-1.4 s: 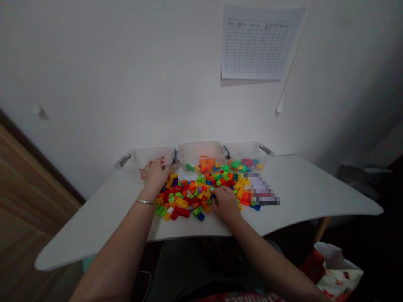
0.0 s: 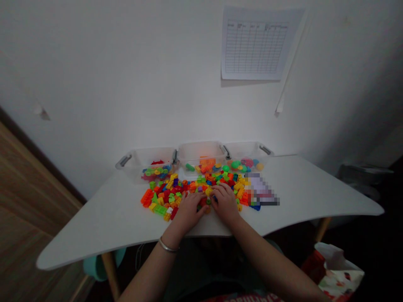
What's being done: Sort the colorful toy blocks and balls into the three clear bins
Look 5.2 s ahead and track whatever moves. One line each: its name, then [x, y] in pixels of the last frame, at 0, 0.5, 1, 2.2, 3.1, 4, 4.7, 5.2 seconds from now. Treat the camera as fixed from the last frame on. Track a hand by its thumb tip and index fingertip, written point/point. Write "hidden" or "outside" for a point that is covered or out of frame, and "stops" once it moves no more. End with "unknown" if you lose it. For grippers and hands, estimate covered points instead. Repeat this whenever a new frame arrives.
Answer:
round yellow toy piece: [208, 191] [204, 195] [165, 162] [166, 166] stops
red toy block: hidden hidden hidden hidden hidden [202, 201] [228, 171] [244, 151]
left hand: [206, 206]/[207, 197] [204, 199]/[205, 197] [164, 166]/[163, 164] [160, 170]/[159, 163] [176, 190]/[177, 185] [203, 204]/[201, 199] [196, 204]/[193, 194] [195, 204]/[194, 197]
right hand: [212, 196]/[210, 196] [208, 199]/[203, 198] [208, 201]/[203, 199] [209, 201]/[204, 202] [209, 200]/[205, 201] [206, 206]/[202, 198] [209, 201]/[207, 195] [243, 155]/[243, 147]

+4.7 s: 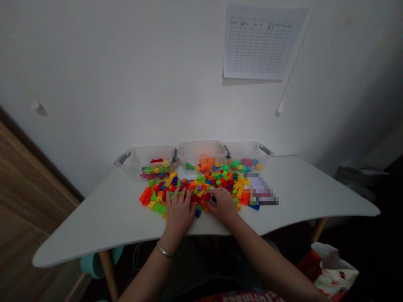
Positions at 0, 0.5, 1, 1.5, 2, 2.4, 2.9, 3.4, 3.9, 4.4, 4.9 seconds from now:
red toy block: [228, 170] [244, 151] [244, 156] hidden hidden hidden hidden hidden hidden hidden hidden
small dark blue toy piece: [213, 200] [213, 200] [213, 200] [213, 200] [213, 200] [213, 200] [213, 201] [210, 199] [196, 178] [190, 156] [192, 161]
left hand: [195, 203]/[193, 193] [194, 202]/[193, 196] [193, 203]/[192, 196] [193, 203]/[192, 196] [193, 203]/[192, 195] [193, 203]/[192, 195] [199, 205]/[203, 199] [210, 203]/[212, 198] [201, 181]/[203, 176] [190, 157]/[191, 153] [196, 159]/[196, 161]
right hand: [209, 200]/[207, 194] [243, 155]/[243, 147] [245, 156]/[244, 155] [243, 153]/[243, 152] [212, 201]/[211, 189] [215, 201]/[212, 193] [216, 199]/[214, 203] [215, 201]/[213, 204] [214, 203]/[211, 200] [216, 203]/[211, 196] [216, 202]/[211, 196]

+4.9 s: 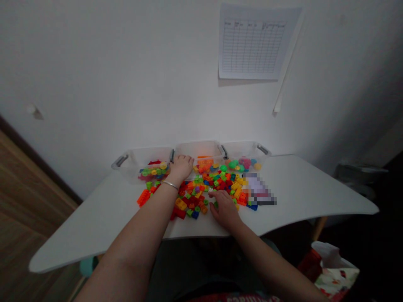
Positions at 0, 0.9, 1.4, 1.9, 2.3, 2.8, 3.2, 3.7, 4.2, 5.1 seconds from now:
small dark blue toy piece: [189, 162] [193, 172] stops
small purple toy piece: [198, 189] hidden hidden hidden [196, 181] [184, 151] [184, 158] [184, 165] [184, 173] [184, 173]
left hand: [193, 161]/[193, 162] [199, 187]/[200, 184] [197, 189]/[198, 187] [199, 187]/[198, 184] [200, 182]/[199, 180] [184, 156]/[190, 155] [189, 165]/[188, 158] [186, 164]/[187, 157] [201, 208]/[205, 203] [201, 209]/[205, 202]

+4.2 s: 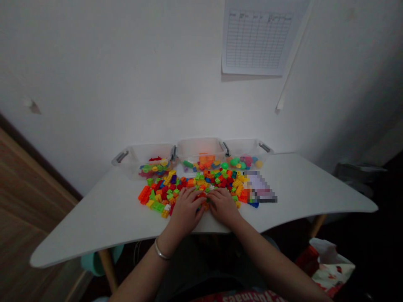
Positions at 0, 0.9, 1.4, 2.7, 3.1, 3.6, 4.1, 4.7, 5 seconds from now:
small light green toy piece: hidden [211, 198] [207, 197] [157, 154] hidden hidden hidden hidden hidden
left hand: [202, 205]/[206, 200] [202, 206]/[206, 199] [206, 202]/[207, 199] [156, 156]/[156, 155] [159, 159]/[159, 163] [157, 157]/[161, 155] [197, 206]/[201, 199] [201, 208]/[205, 200] [202, 206]/[205, 201]

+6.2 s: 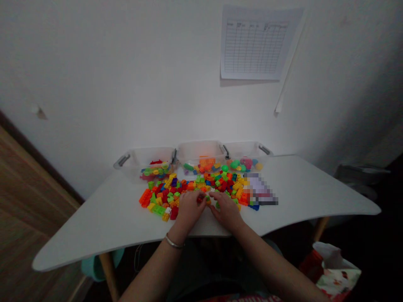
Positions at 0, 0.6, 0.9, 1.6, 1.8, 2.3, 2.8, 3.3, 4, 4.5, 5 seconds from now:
small light green toy piece: [208, 199] [146, 161] hidden hidden hidden hidden hidden hidden hidden hidden hidden
small yellow-orange toy piece: hidden [208, 201] [208, 201] [208, 201] [208, 201] [208, 200] [208, 200] [207, 199] [172, 176] hidden hidden
left hand: [204, 198]/[204, 198] [145, 163]/[143, 163] [151, 161]/[153, 157] [154, 164]/[154, 165] [156, 164]/[156, 159] [205, 207]/[210, 207] [207, 215]/[212, 210] [207, 204]/[210, 197] [177, 179]/[177, 176] [153, 162]/[156, 161] [160, 162]/[160, 165]
right hand: [212, 203]/[208, 195] [215, 202]/[212, 189] [216, 202]/[213, 189] [222, 203]/[213, 194] [220, 203]/[212, 195] [215, 205]/[211, 202] stops

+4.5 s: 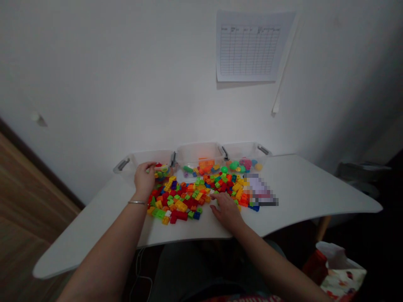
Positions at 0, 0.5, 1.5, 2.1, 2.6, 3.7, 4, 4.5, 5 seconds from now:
square blue toy block: [196, 216] [196, 216] [196, 216] [200, 210] [205, 207] [210, 205] stops
small light green toy block: [199, 210] [199, 210] [199, 210] hidden hidden [201, 203] [175, 176] hidden hidden
left hand: [153, 166]/[156, 164] [160, 166]/[160, 168] [195, 210]/[199, 205] [198, 212]/[200, 206] [200, 207]/[203, 202] [201, 204]/[201, 199] [176, 178]/[176, 172] [156, 168]/[157, 165] [156, 169]/[157, 167]

